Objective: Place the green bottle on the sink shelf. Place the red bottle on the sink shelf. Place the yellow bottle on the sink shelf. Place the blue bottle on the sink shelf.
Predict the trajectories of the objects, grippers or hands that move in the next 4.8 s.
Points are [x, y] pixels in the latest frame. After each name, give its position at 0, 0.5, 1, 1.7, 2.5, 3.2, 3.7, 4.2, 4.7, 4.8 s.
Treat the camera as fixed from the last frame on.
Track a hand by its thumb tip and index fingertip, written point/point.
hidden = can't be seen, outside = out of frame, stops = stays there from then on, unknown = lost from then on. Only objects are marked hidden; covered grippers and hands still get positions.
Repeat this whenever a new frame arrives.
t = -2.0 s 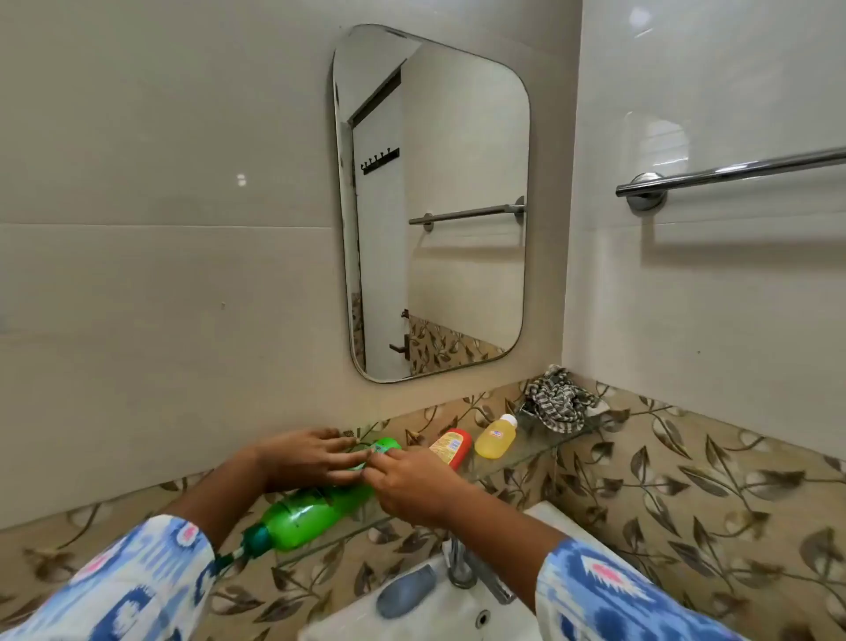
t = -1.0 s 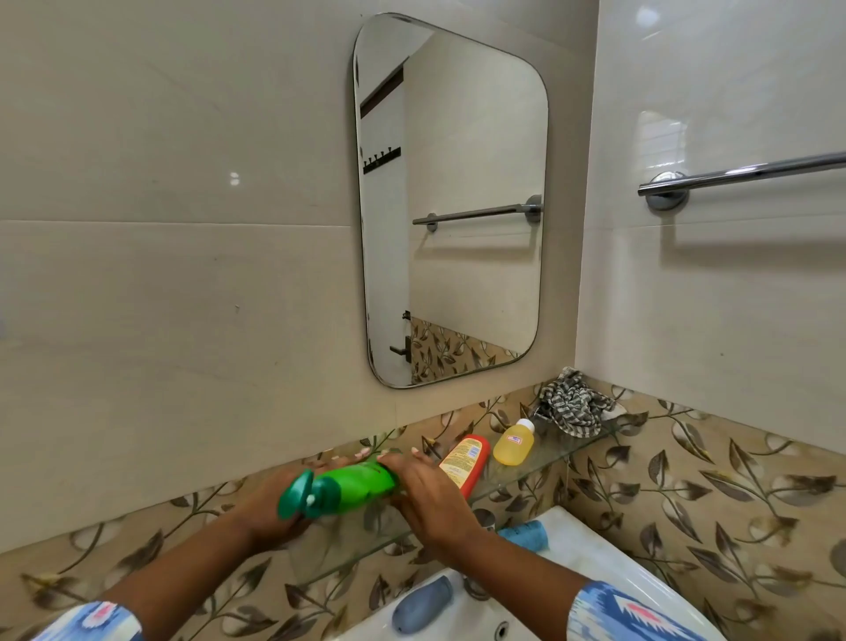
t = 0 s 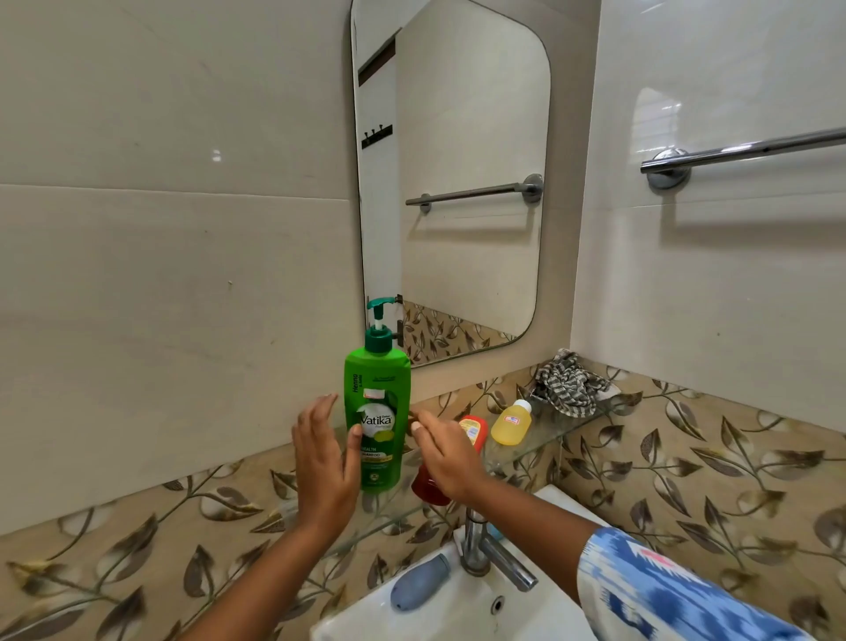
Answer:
red bottle: [465, 440] [454, 449] [483, 437] [465, 427] [462, 400] stops
small yellow bottle with white cap: [512, 423] [512, 423] [512, 423] [512, 423] [510, 426] [509, 423] [521, 405] stops
left hand: [357, 421]/[339, 396] [438, 542]/[448, 478] [450, 479]/[466, 431] [468, 368]/[471, 348] [468, 571]/[461, 520] [467, 545]/[457, 508] [468, 550]/[457, 509] [460, 563]/[451, 502] outside/[379, 635] outside/[378, 634]
right hand: [411, 421]/[400, 407] [475, 448]/[466, 423] [464, 449]/[461, 418] [457, 441]/[465, 406] [544, 440]/[509, 402] [512, 432]/[497, 411] [519, 405]/[523, 397] [527, 486]/[546, 457] [444, 594]/[425, 562] [438, 592]/[416, 560]

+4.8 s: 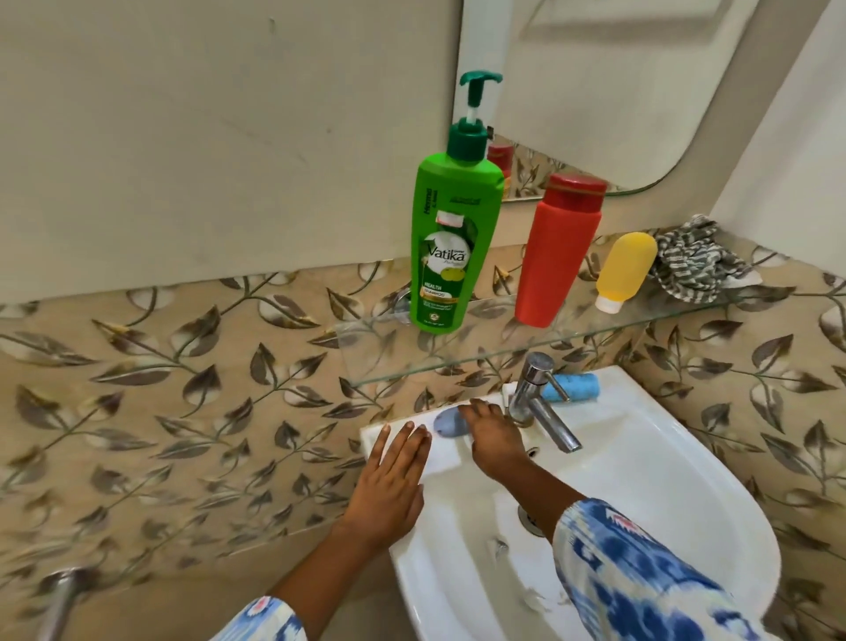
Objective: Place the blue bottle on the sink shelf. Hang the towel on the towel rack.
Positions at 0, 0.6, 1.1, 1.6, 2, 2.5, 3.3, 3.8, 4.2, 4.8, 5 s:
light blue bottle with white pump: [567, 387] [567, 387] [567, 387] [567, 387] [567, 387] [557, 391] [587, 374] [644, 363] stops
checkered towel: [695, 260] [695, 260] [695, 260] [695, 260] [695, 260] [695, 260] [695, 260] [695, 260] [728, 246] outside outside
left hand: [420, 489]/[419, 450] [405, 473]/[405, 433] [433, 482]/[435, 446] [544, 516]/[551, 464] [626, 493]/[618, 446] [596, 452]/[585, 411] [619, 453]/[604, 411] [682, 405]/[686, 377] [720, 344]/[735, 315] outside outside
right hand: [479, 431]/[462, 400] [462, 430]/[453, 407] [452, 447]/[464, 417] [573, 488]/[569, 470] [592, 405]/[588, 377] [574, 401]/[566, 373] [585, 403]/[595, 375] [682, 286]/[697, 274] [787, 249]/[781, 255] outside outside

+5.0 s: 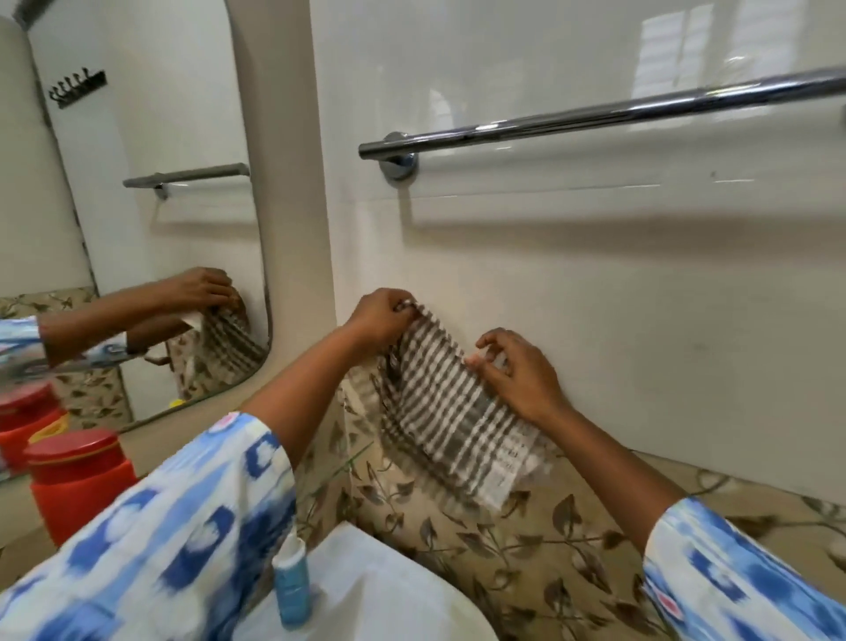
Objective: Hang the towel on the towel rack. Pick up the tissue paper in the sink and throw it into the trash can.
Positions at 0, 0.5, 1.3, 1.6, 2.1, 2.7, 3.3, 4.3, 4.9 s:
checkered towel: [449, 410] [445, 403] [455, 253] [525, 254] [558, 234] [552, 266] [540, 256] [543, 244] [503, 344]
left hand: [410, 307]/[420, 317] [468, 340]/[458, 314] [408, 97]/[382, 109] [432, 106]/[412, 111] [417, 50]/[418, 57] [451, 121]/[424, 90] [427, 125]/[431, 143] [407, 140]/[423, 136] outside
right hand: [467, 356]/[475, 345] [493, 283]/[478, 272] [694, 77]/[653, 98] outside [558, 71]/[555, 48] [576, 83]/[594, 77] [716, 82]/[730, 53] [662, 103]/[690, 71] [409, 630]/[396, 612]

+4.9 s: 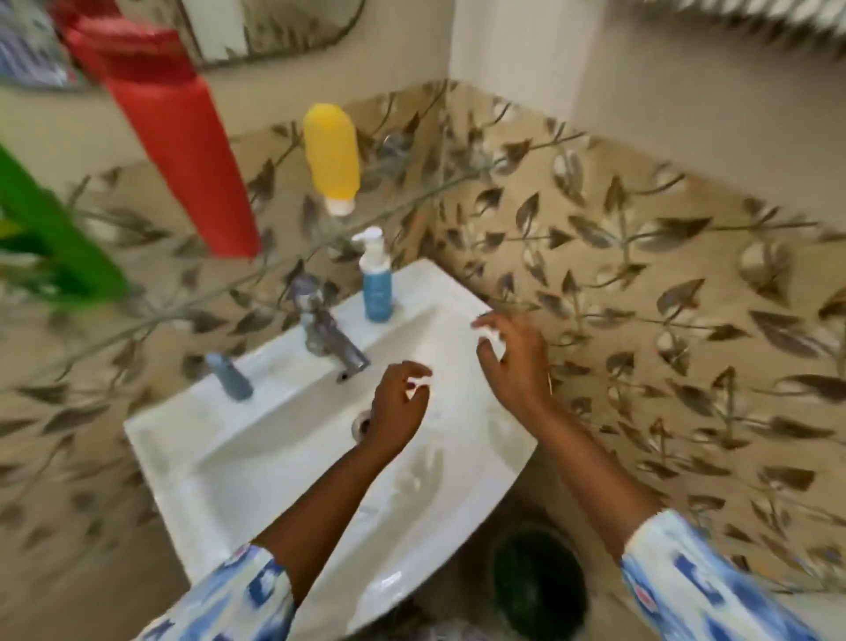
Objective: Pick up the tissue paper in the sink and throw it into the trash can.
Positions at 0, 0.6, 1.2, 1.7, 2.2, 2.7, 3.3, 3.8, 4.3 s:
crumpled white tissue paper: hidden [383, 497] [384, 487] [386, 479] [392, 468] [518, 492] [660, 607] [596, 610] [565, 607]
left hand: [420, 387]/[428, 374] [333, 503]/[338, 481] [374, 502]/[358, 496] [359, 512]/[359, 507] [377, 466]/[381, 459] [488, 470]/[499, 462] [641, 558]/[662, 570] [589, 594]/[588, 594] [560, 590]/[567, 588]
right hand: [483, 343]/[474, 327] [428, 424]/[421, 412] [389, 498]/[401, 483] [387, 476]/[398, 490] [407, 476]/[409, 460] [543, 477]/[529, 462] [702, 617]/[687, 575] [609, 601]/[603, 584] [575, 595]/[564, 588]

